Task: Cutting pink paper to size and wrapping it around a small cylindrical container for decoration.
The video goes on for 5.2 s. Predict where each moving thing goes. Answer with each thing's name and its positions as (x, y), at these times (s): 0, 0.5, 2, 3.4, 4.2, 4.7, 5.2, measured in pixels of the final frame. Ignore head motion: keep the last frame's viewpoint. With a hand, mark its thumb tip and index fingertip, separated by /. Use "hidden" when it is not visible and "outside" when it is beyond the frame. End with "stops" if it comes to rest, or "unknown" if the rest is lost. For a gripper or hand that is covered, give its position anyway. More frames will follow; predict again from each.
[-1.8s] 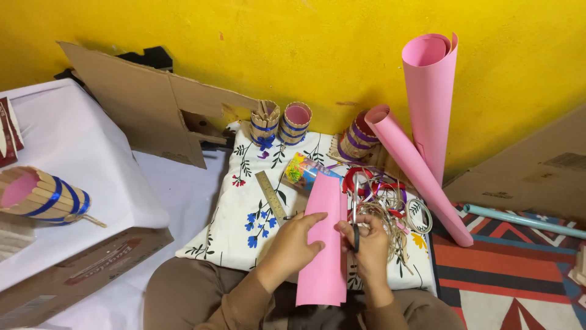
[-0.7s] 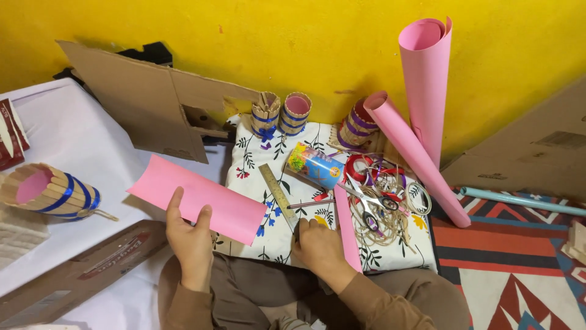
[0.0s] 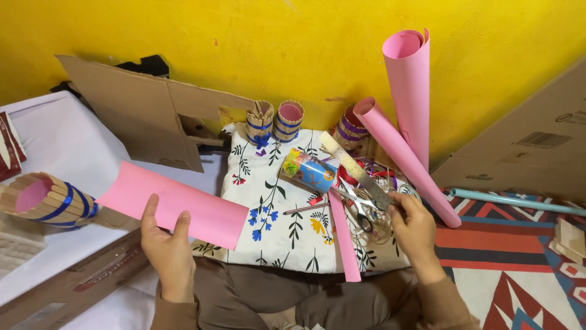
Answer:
wide pink paper sheet: (174, 204) (246, 206) (282, 220) (303, 221) (288, 210) (292, 224) (288, 222)
blue and yellow cylindrical container: (309, 171) (309, 171) (310, 177) (271, 216) (290, 208) (294, 221) (289, 214)
metal ruler: (360, 174) (338, 169) (334, 190) stops
left hand: (186, 218)/(157, 198) (248, 221)/(230, 193) (300, 244)/(263, 223) (274, 220)/(252, 210) (282, 230)/(279, 209) (290, 230)/(283, 204) (289, 237)/(272, 192)
right hand: (392, 209)/(390, 196) (366, 188)/(361, 179) (309, 199)/(329, 164) (323, 228)/(337, 212) (285, 223)/(284, 212) (300, 227)/(305, 208) (293, 233)/(307, 202)

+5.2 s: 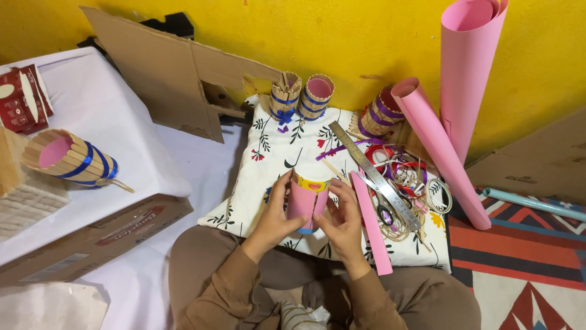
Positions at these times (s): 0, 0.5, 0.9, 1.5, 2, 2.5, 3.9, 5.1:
left hand: (306, 220)/(292, 172) (299, 213)/(290, 179) (306, 218)/(290, 180) (307, 207)/(297, 185) (305, 196)/(298, 187) (314, 217)/(292, 176) (307, 201)/(294, 181) (318, 218)/(297, 180)

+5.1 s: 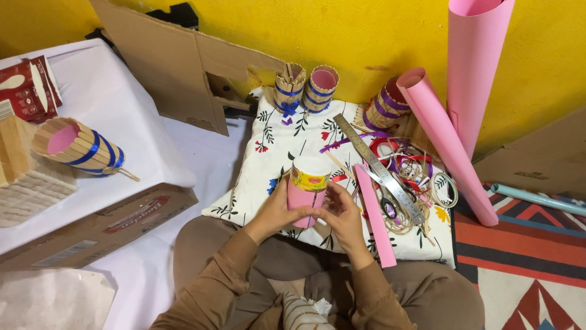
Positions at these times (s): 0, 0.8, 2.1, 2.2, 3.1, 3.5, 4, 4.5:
wide pink paper sheet: (304, 202) (298, 209) (297, 210) (298, 209) (308, 195) (303, 203) (305, 193) (309, 187)
blue and yellow cylindrical container: (307, 189) (306, 194) (306, 194) (306, 192) (310, 186) (310, 187) (315, 178) (312, 177)
left hand: (320, 212)/(301, 174) (308, 223)/(292, 180) (311, 223)/(293, 179) (311, 221)/(292, 178) (322, 206)/(301, 171) (316, 217)/(300, 171) (318, 209)/(306, 162) (321, 194)/(305, 167)
right hand: (310, 212)/(325, 180) (311, 219)/(323, 189) (306, 218)/(319, 190) (307, 218)/(319, 190) (313, 211)/(331, 179) (307, 217)/(331, 183) (310, 204)/(329, 172) (311, 201)/(336, 162)

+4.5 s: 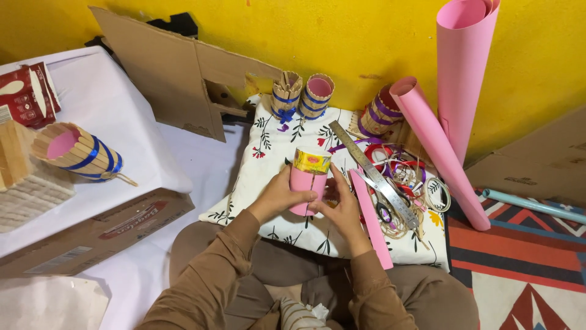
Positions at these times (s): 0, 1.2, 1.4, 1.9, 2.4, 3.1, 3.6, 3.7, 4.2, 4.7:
left hand: (318, 197)/(302, 170) (320, 175)/(300, 158) (325, 184)/(304, 161) (321, 197)/(303, 163) (318, 195)/(302, 164) (321, 213)/(300, 164) (317, 211)/(300, 161) (320, 212)/(300, 159) (304, 187)/(301, 152) (308, 192)/(296, 155)
right hand: (308, 204)/(333, 166) (313, 201)/(325, 175) (311, 204)/(328, 176) (313, 206)/(337, 177) (317, 199)/(336, 177) (316, 200)/(330, 179) (314, 198)/(330, 178) (314, 198)/(329, 179) (315, 201)/(331, 180) (313, 201)/(329, 195)

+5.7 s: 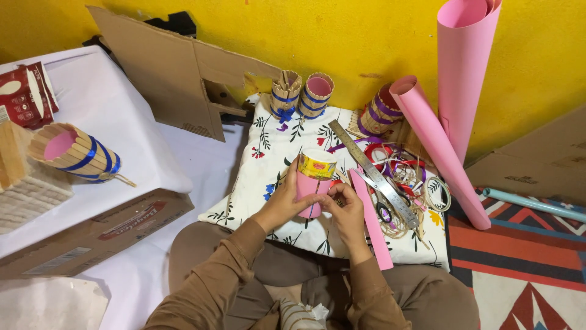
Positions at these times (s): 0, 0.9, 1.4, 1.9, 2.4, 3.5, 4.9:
wide pink paper sheet: (311, 193) (310, 192) (308, 190) (306, 189) (299, 193) (301, 194) (306, 190)
left hand: (323, 195)/(298, 152) (319, 189)/(295, 159) (320, 186)/(295, 157) (317, 192)/(295, 154) (315, 204)/(300, 158) (318, 205)/(295, 164) (319, 185)/(303, 179)
right hand: (319, 197)/(328, 195) (319, 194)/(326, 191) (319, 192)/(327, 186) (315, 194)/(332, 170) (315, 202)/(327, 175) (314, 201)/(325, 180) (357, 207)/(363, 196)

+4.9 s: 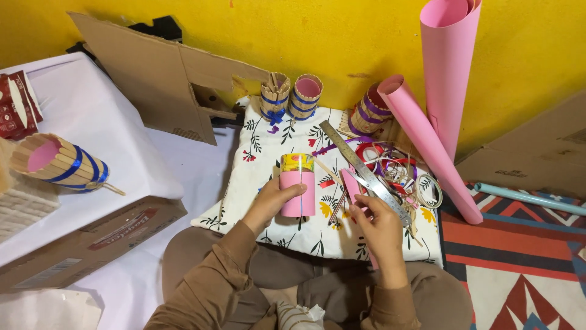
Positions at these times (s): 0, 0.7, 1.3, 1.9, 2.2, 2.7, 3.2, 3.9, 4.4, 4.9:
narrow pink paper strip: (360, 216) (360, 216) (360, 216) (360, 216) (360, 216) (361, 216) (352, 210) (323, 226) (318, 227) (322, 223)
left hand: (310, 189)/(295, 183) (315, 191)/(297, 184) (309, 191)/(295, 178) (302, 199)/(281, 166) (304, 200)/(284, 165) (308, 207)/(289, 168) (304, 194)/(289, 174) (300, 190)/(305, 184) (299, 190)/(302, 184) (299, 185)/(300, 180)
right hand: (349, 209)/(354, 198) (304, 217)/(315, 189) (362, 217)/(372, 216) (328, 220)/(328, 218) (346, 218)/(349, 214) (355, 220)/(363, 211) (363, 229)/(358, 210) (328, 208)/(331, 196) (319, 210)/(322, 205) (324, 211)/(329, 212)

